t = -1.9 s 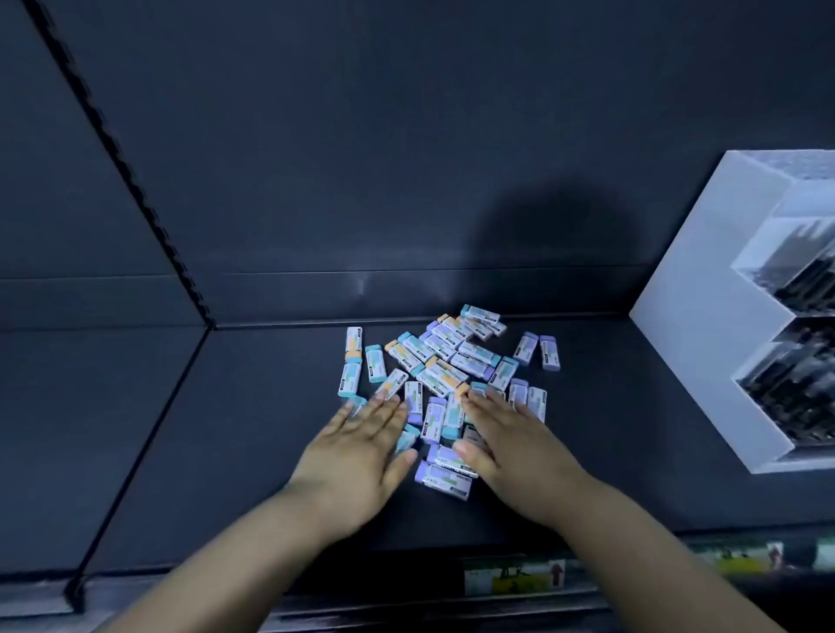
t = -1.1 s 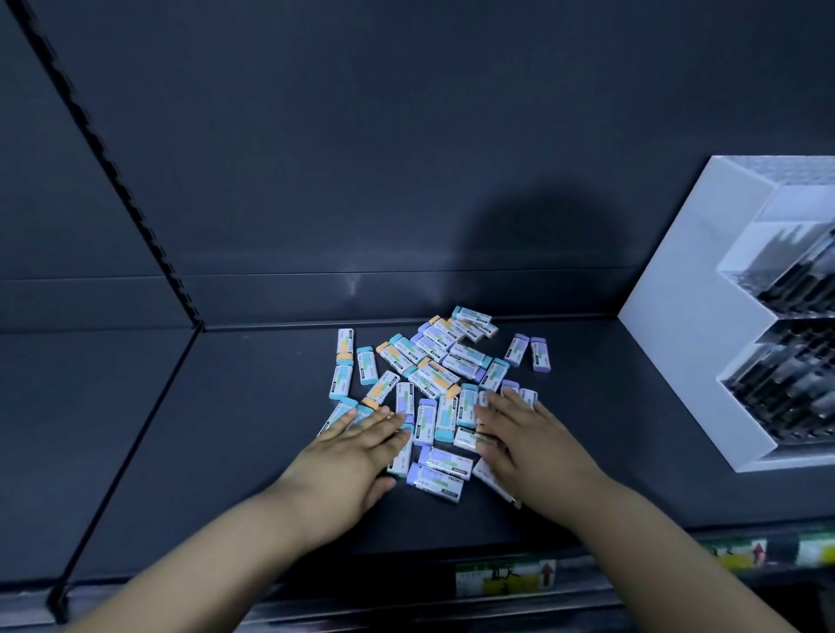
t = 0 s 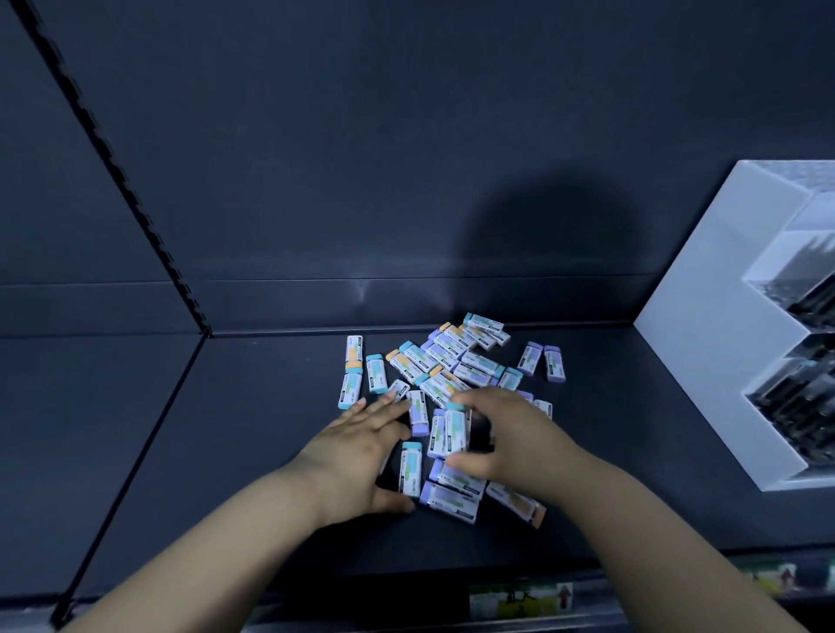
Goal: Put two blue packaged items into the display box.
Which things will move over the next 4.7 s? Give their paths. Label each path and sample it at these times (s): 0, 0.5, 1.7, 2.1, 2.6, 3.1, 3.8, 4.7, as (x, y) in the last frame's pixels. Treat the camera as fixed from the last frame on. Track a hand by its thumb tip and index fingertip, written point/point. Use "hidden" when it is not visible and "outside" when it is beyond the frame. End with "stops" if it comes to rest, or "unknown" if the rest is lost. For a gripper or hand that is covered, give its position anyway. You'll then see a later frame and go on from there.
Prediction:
blue packaged eraser: (411, 469) (376, 441) outside outside outside outside outside outside
blue packaged eraser: (455, 431) (410, 430) outside outside outside outside outside outside
left hand: (423, 495)/(424, 418) (395, 473)/(392, 384) outside outside outside outside outside outside
right hand: (441, 456)/(443, 387) (401, 453)/(395, 382) outside outside outside outside outside outside

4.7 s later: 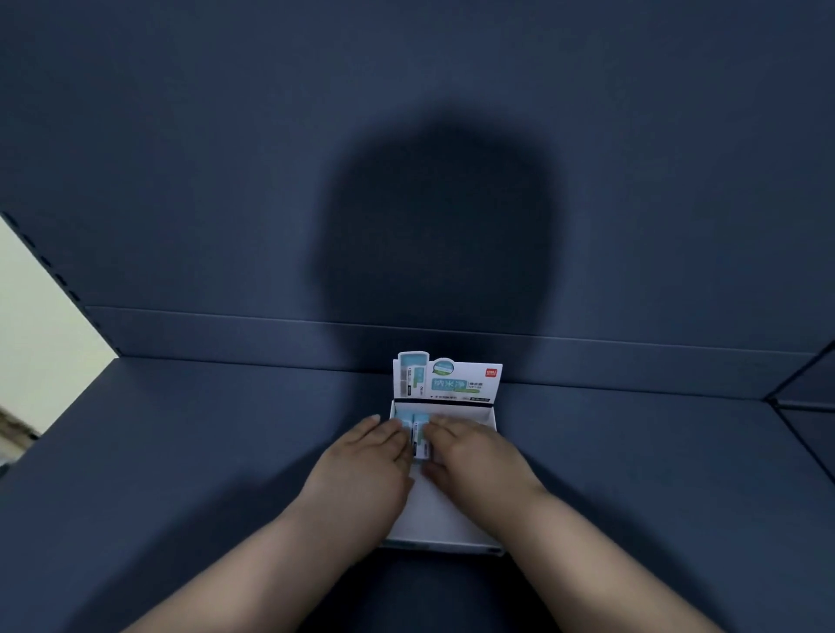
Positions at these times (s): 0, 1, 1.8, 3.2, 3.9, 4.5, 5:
blue packaged eraser: hidden outside outside outside outside outside (534, 552)
blue packaged eraser: hidden outside outside outside outside (761, 590) (578, 526)
left hand: (403, 512)/(399, 478) (769, 564)/(757, 480) outside outside outside outside/(704, 525) (560, 567)/(506, 472)
right hand: (424, 462)/(424, 423) (766, 563)/(764, 489) outside outside outside outside/(725, 542) (589, 583)/(552, 480)

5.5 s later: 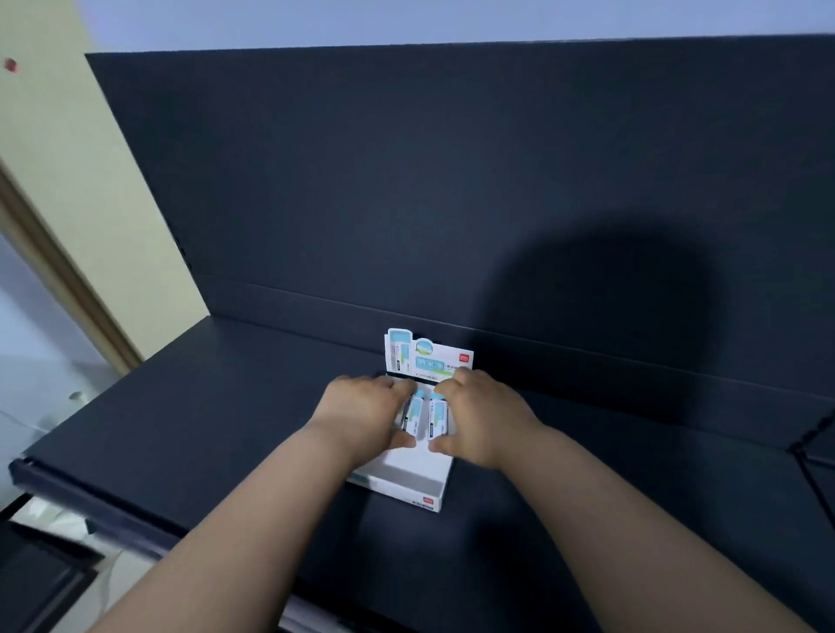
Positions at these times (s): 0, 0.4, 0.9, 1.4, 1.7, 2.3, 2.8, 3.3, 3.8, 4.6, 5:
blue packaged eraser: (414, 414) (413, 409) (415, 412) (427, 414) (428, 409) stops
blue packaged eraser: (438, 416) (419, 406) (425, 409) (433, 411) (432, 408) (432, 407) (431, 404) (427, 396) hidden hidden hidden
left hand: (419, 423)/(415, 375) (419, 417)/(430, 369) (427, 429)/(440, 377) (424, 419)/(435, 388) (426, 412)/(434, 375) (417, 411)/(419, 386) (393, 450)/(396, 434) (385, 437)/(397, 410) (476, 420)/(475, 393) outside outside
right hand: (423, 438)/(433, 388) (405, 424)/(426, 383) (422, 427)/(436, 391) (429, 428)/(442, 404) (430, 423)/(436, 394) (424, 423)/(436, 394) (438, 423)/(447, 410) (428, 400)/(439, 381) (509, 425)/(531, 397) outside outside

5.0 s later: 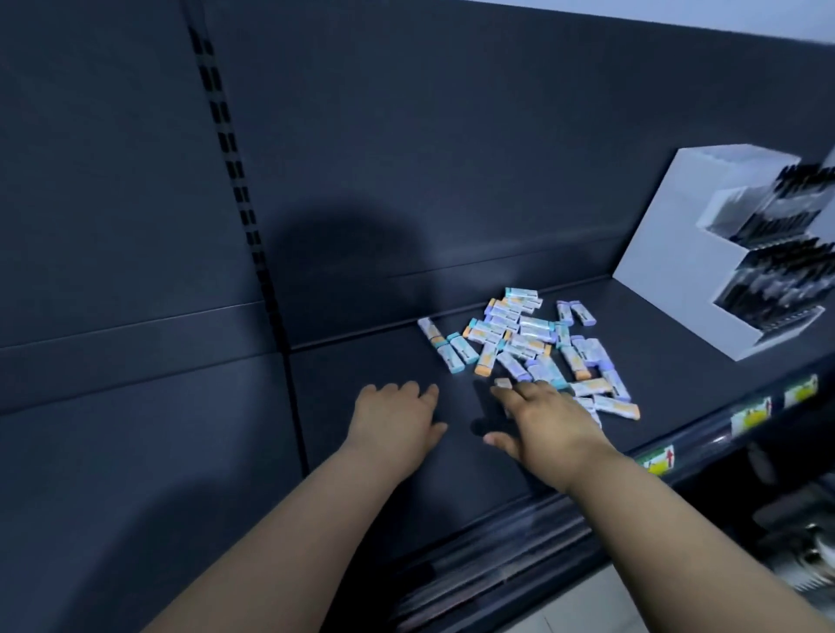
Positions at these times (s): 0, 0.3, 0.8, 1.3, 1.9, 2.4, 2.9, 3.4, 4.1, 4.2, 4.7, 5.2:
blue packaged eraser: (450, 358) (450, 358) (448, 357) (445, 354) (389, 406) (8, 589) outside outside outside outside outside outside
blue packaged eraser: (463, 348) (463, 348) (463, 345) (468, 341) (431, 376) (81, 530) outside outside outside outside outside outside
left hand: (448, 413)/(436, 367) (469, 362)/(453, 321) (465, 368)/(437, 326) (462, 362)/(431, 321) (409, 408)/(367, 370) (50, 586)/outside outside outside outside outside outside outside
right hand: (480, 424)/(487, 373) (501, 367)/(504, 331) (461, 361)/(445, 330) (463, 363)/(445, 327) (423, 406)/(392, 362) (83, 569)/(78, 487) outside outside outside outside outside outside

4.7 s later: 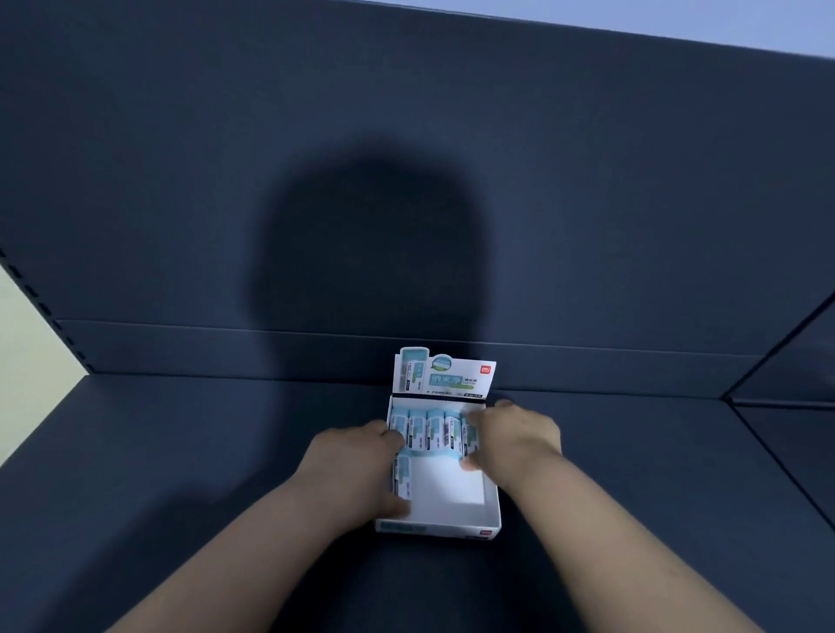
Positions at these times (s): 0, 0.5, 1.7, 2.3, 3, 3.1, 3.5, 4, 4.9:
left hand: (415, 491)/(409, 430) (409, 484)/(403, 426) (394, 485)/(395, 432) (397, 485)/(409, 418) (404, 494)/(400, 419) (404, 491)/(398, 432) (408, 490)/(405, 437) (407, 482)/(405, 428) (424, 476)/(424, 408)
right hand: (462, 455)/(465, 414) (444, 442)/(445, 418) (426, 434)/(424, 425) (421, 436)/(422, 422) (480, 411)/(473, 405) (484, 419)/(472, 408) (457, 437)/(453, 442) (464, 440)/(455, 437) (447, 435)/(435, 428)

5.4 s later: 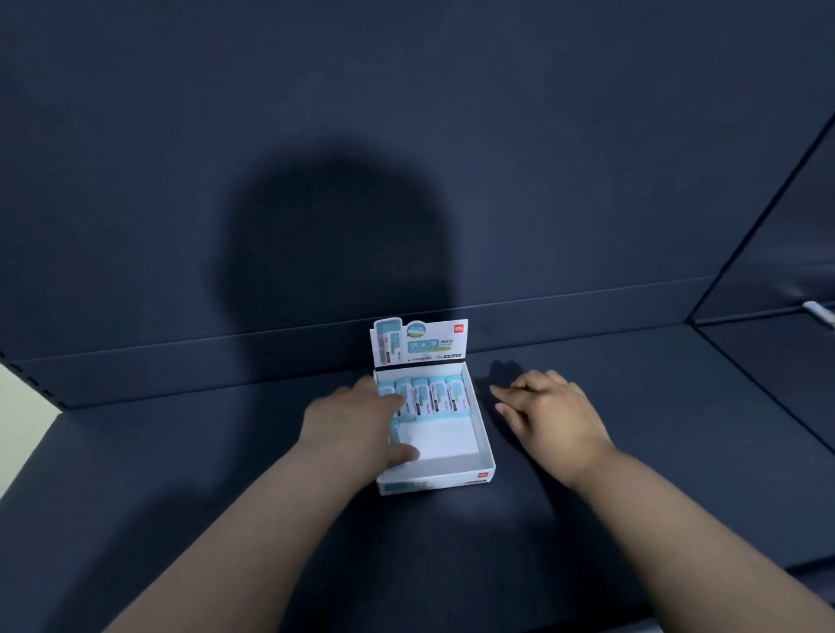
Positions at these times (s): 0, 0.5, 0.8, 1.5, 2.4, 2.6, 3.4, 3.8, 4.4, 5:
left hand: (420, 437)/(408, 386) (407, 460)/(393, 415) (405, 455)/(378, 415) (388, 431)/(375, 412) (368, 415)/(368, 399) (363, 411)/(362, 394) (634, 429)/(617, 392) outside outside outside
right hand: (497, 400)/(487, 381) (482, 434)/(472, 416) (443, 447)/(439, 445) (435, 421)/(422, 410) (401, 425)/(399, 399) (461, 377)/(459, 355) (789, 419)/(770, 375) outside outside outside

